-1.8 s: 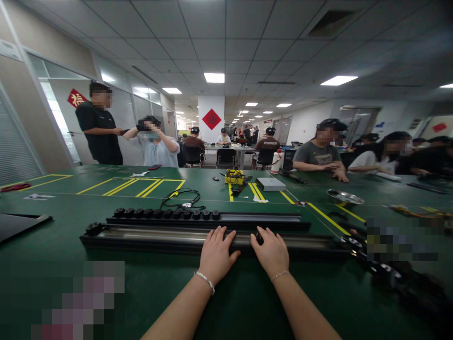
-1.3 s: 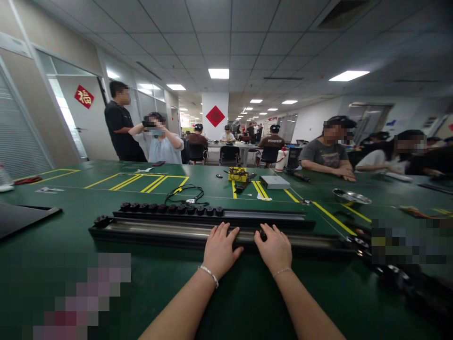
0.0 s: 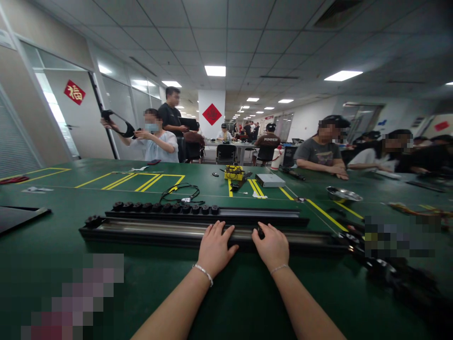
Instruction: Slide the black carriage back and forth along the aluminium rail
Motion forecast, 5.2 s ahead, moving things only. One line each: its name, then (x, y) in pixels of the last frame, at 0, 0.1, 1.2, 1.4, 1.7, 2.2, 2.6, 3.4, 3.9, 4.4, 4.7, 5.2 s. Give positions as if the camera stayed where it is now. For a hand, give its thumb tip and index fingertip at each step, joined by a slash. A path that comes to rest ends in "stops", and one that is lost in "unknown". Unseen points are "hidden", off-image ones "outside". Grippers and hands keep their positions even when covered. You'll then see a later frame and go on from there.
black carriage: (261, 233) (262, 234) (262, 234) (262, 234) (266, 234) (266, 234) (267, 234) stops
left hand: (236, 246)/(234, 226) (237, 247)/(233, 225) (251, 250)/(253, 230) stops

